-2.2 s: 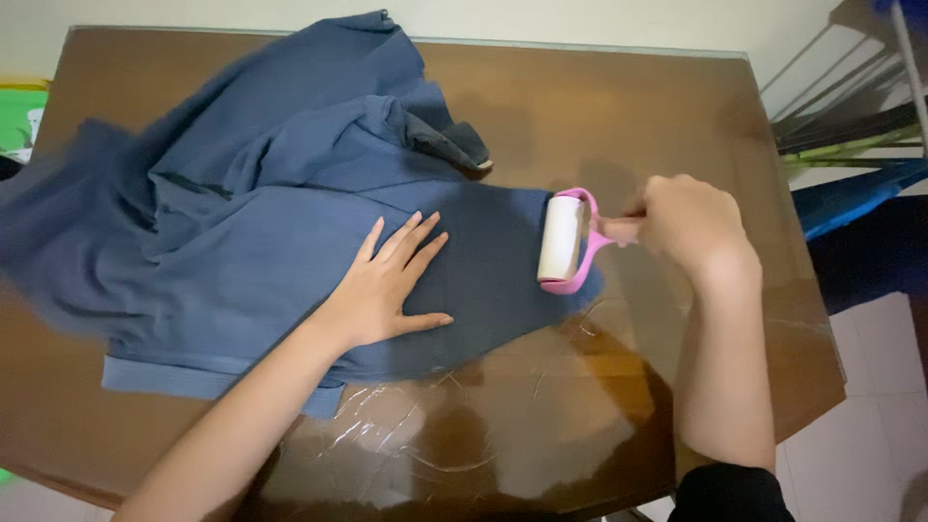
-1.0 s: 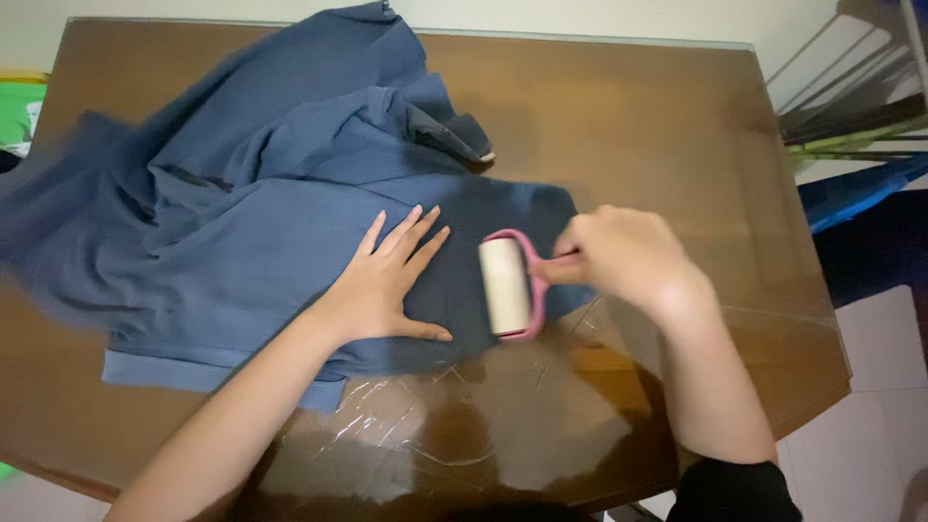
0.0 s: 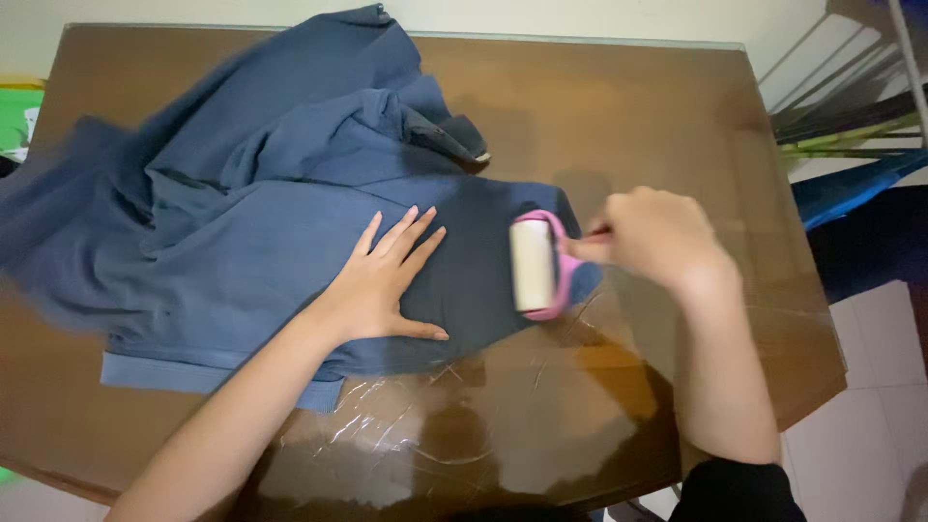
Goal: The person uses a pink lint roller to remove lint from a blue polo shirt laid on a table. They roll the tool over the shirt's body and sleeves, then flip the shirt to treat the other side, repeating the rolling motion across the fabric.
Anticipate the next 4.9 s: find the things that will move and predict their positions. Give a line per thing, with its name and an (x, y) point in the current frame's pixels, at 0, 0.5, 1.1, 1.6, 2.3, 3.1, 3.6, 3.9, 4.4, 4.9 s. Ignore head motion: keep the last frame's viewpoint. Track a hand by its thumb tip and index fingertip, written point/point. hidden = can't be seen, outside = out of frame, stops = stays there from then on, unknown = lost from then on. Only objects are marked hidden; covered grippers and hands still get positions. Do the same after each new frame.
pink lint roller: (547, 262) (556, 262) (500, 207) (487, 191) (488, 219) (534, 266) (479, 288) (576, 270) (494, 223) (485, 187)
left hand: (442, 340)/(439, 230) (444, 339)/(439, 229) (435, 287)/(428, 221) (433, 284)/(426, 219) (435, 298)/(441, 234) (441, 328)/(439, 233) (437, 347)/(438, 236) (441, 343)/(438, 233) (432, 287)/(425, 221) (433, 287)/(425, 220)
right hand: (561, 256)/(601, 244) (566, 254)/(610, 245) (520, 226)/(521, 196) (510, 214)/(508, 184) (533, 245)/(494, 206) (610, 259)/(557, 253) (536, 286)/(485, 273) (640, 274)/(631, 270) (511, 257)/(514, 213) (497, 231)/(504, 188)

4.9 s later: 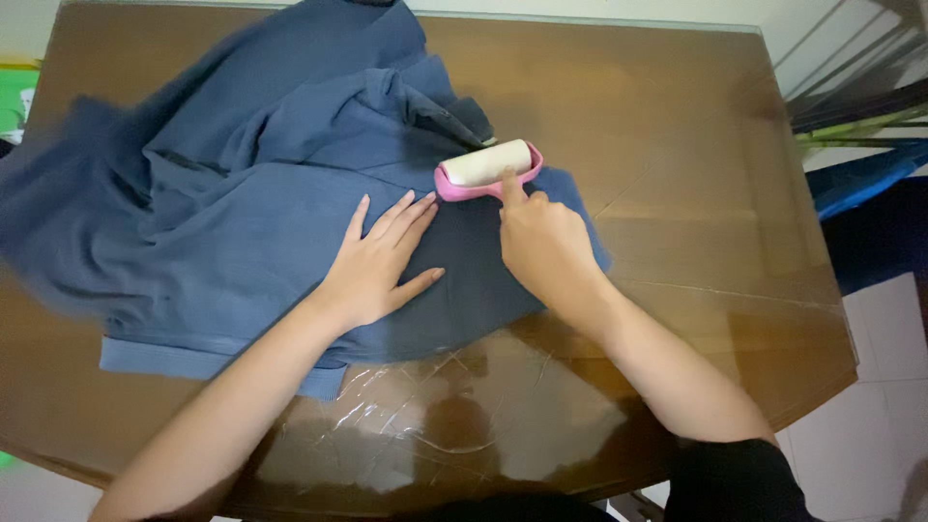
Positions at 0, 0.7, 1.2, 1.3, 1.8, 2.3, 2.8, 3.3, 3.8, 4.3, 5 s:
pink lint roller: (492, 173) (512, 185) (559, 231) (512, 236) (566, 238) (525, 255) (470, 281) (504, 271) (559, 259) (547, 208) (591, 208)
left hand: (438, 274)/(430, 206) (437, 276)/(431, 208) (438, 275)/(430, 207) (437, 276)/(431, 208) (436, 275)/(430, 206) (436, 274)/(430, 206) (438, 343)/(430, 210) (439, 343)/(432, 212) (444, 298)/(434, 212) (417, 205)/(432, 165) (432, 209)/(433, 158)
right hand: (504, 217)/(512, 173) (517, 226)/(531, 183) (608, 231)/(570, 212) (560, 234)/(520, 222) (622, 231)/(573, 223) (587, 247)/(525, 238) (535, 271)/(471, 266) (557, 268)/(509, 254) (606, 256)/(561, 226) (595, 220)/(606, 211) (657, 205)/(635, 196)

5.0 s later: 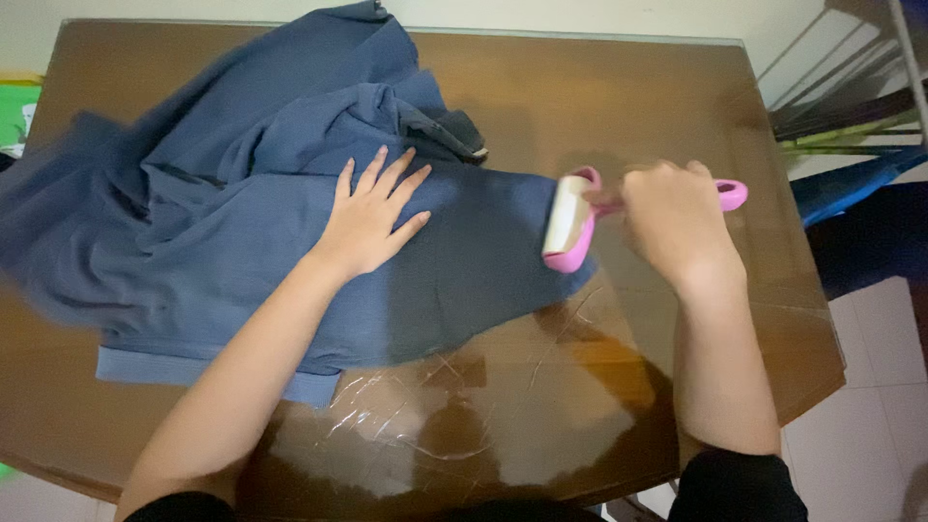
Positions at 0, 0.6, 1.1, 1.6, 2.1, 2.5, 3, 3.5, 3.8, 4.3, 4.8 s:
pink lint roller: (579, 216) (472, 229) (480, 244) (541, 249) (524, 261) (508, 243) (511, 250) (509, 224) (544, 267) (446, 280) (550, 251)
left hand: (424, 218)/(425, 168) (427, 286)/(427, 220) (430, 334)/(423, 218) (430, 335)/(421, 217) (429, 333)/(421, 215) (421, 228)/(441, 187) (424, 224)/(437, 182) (422, 224)/(435, 182) (424, 241)/(431, 196) (416, 290)/(418, 228) (423, 351)/(410, 225)
right hand: (642, 212)/(621, 204) (534, 228)/(486, 221) (544, 233)/(490, 235) (604, 240)/(545, 238) (589, 263)/(530, 246) (510, 292)/(521, 244) (518, 292)/(528, 254) (510, 280)/(521, 222) (581, 297)/(601, 260) (465, 274)/(505, 263) (561, 249)/(596, 230)

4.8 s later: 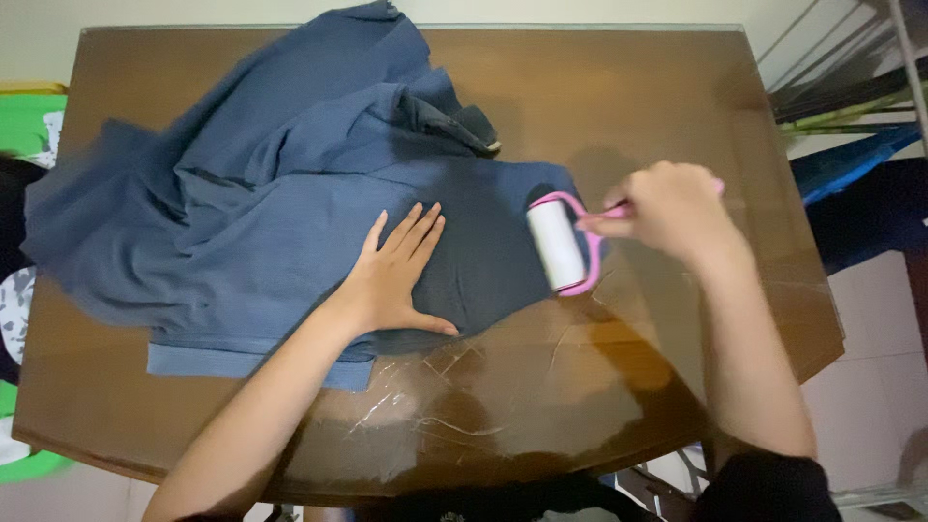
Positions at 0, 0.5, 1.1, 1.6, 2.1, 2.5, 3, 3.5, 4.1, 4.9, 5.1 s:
pink lint roller: (570, 239) (541, 244) (484, 223) (510, 214) (622, 174) (656, 139) stops
blue polo shirt: (309, 206) (309, 206) (309, 206) (309, 206) (309, 206) (312, 205) (362, 214) (374, 193) (392, 183) (444, 200) (443, 201)
left hand: (453, 337)/(435, 219) (453, 336)/(435, 218) (452, 337)/(434, 219) (452, 337)/(434, 218) (404, 301)/(410, 223) (318, 251)/(280, 238) (436, 278)/(418, 253) (372, 311)/(376, 248) (420, 307)/(406, 232) (345, 258)/(345, 229) (367, 239)/(360, 203)
right hand: (580, 237)/(611, 218) (548, 243)/(580, 220) (502, 212)/(533, 210) (534, 206)/(561, 208) (650, 174)/(671, 200) (661, 166)/(699, 163) (470, 306)/(461, 265) (602, 176)/(618, 156) (524, 225)/(530, 208) (579, 260)/(586, 204) (548, 237)/(545, 197)

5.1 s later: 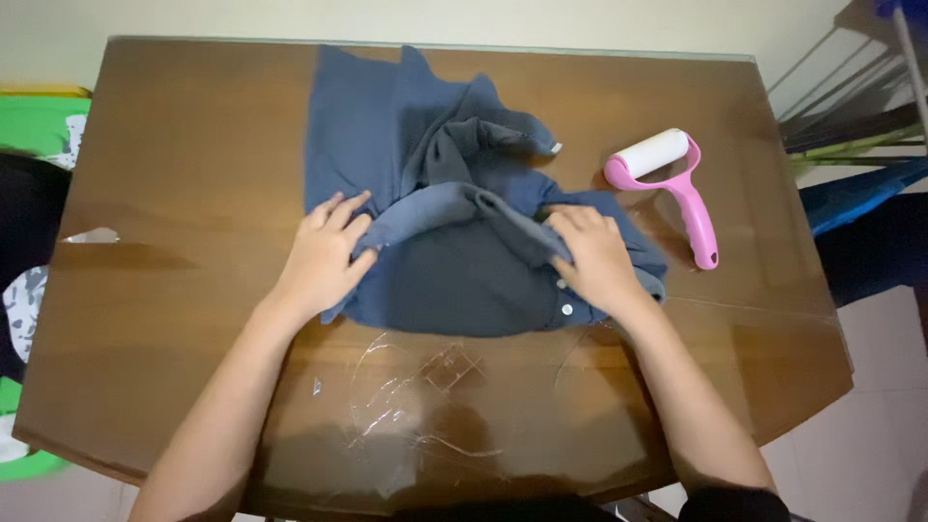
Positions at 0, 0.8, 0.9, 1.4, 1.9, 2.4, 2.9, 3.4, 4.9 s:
blue polo shirt: (452, 218) (509, 279) (491, 247) (488, 227) (508, 198) (495, 202) (526, 230) (525, 269) (528, 204)
left hand: (376, 252)/(370, 216) (356, 255)/(378, 234) (306, 209)/(327, 169) (319, 204)/(313, 159) (312, 217)/(323, 158) (319, 220)/(330, 172) (296, 235)/(335, 188) (324, 279)/(348, 239) (387, 245)/(391, 204)
right hand: (555, 258)/(553, 218) (692, 222)/(666, 179) (645, 145)/(625, 118) (447, 401)/(424, 355) (735, 189)/(717, 154) (548, 306)/(563, 259) (760, 273)/(694, 252) (571, 213)/(560, 197) (592, 312)/(609, 281)

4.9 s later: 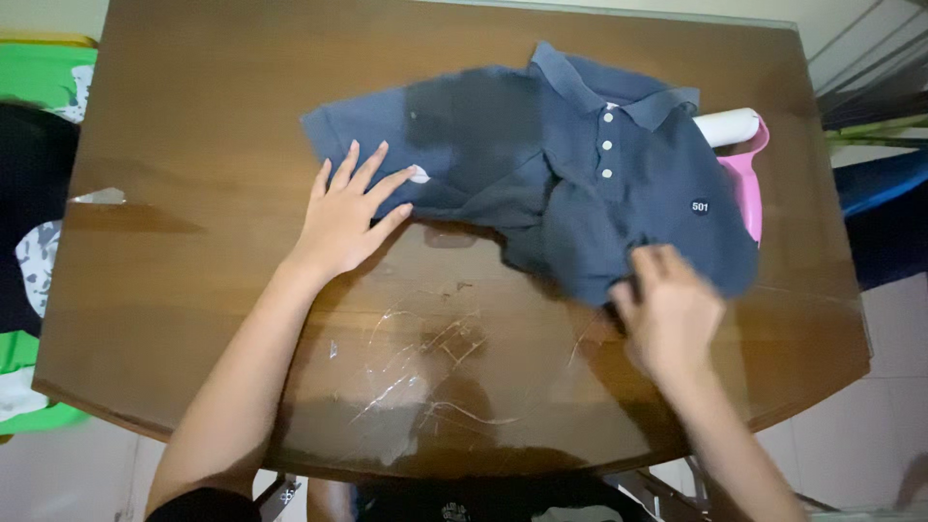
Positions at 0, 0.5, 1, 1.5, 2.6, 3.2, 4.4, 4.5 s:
pink lint roller: (737, 149) (737, 149) (737, 149) (737, 149) (737, 149) (737, 149) (775, 98) (788, 55)
blue polo shirt: (558, 174) (572, 178) (556, 204) (552, 195) (557, 175) stops
left hand: (408, 213)/(412, 171) (394, 208)/(403, 167) (377, 191)/(366, 160) (401, 224)/(362, 145) (345, 166)/(316, 152) (350, 162)/(315, 114) (383, 195)/(335, 126) (382, 195)/(336, 126)
right hand: (617, 289)/(637, 258) (809, 293)/(769, 258) (667, 204)/(652, 180) (515, 121)/(527, 69) (407, 167)/(414, 96) (408, 172)/(413, 101) (767, 134)/(788, 134) (774, 108)/(789, 109)

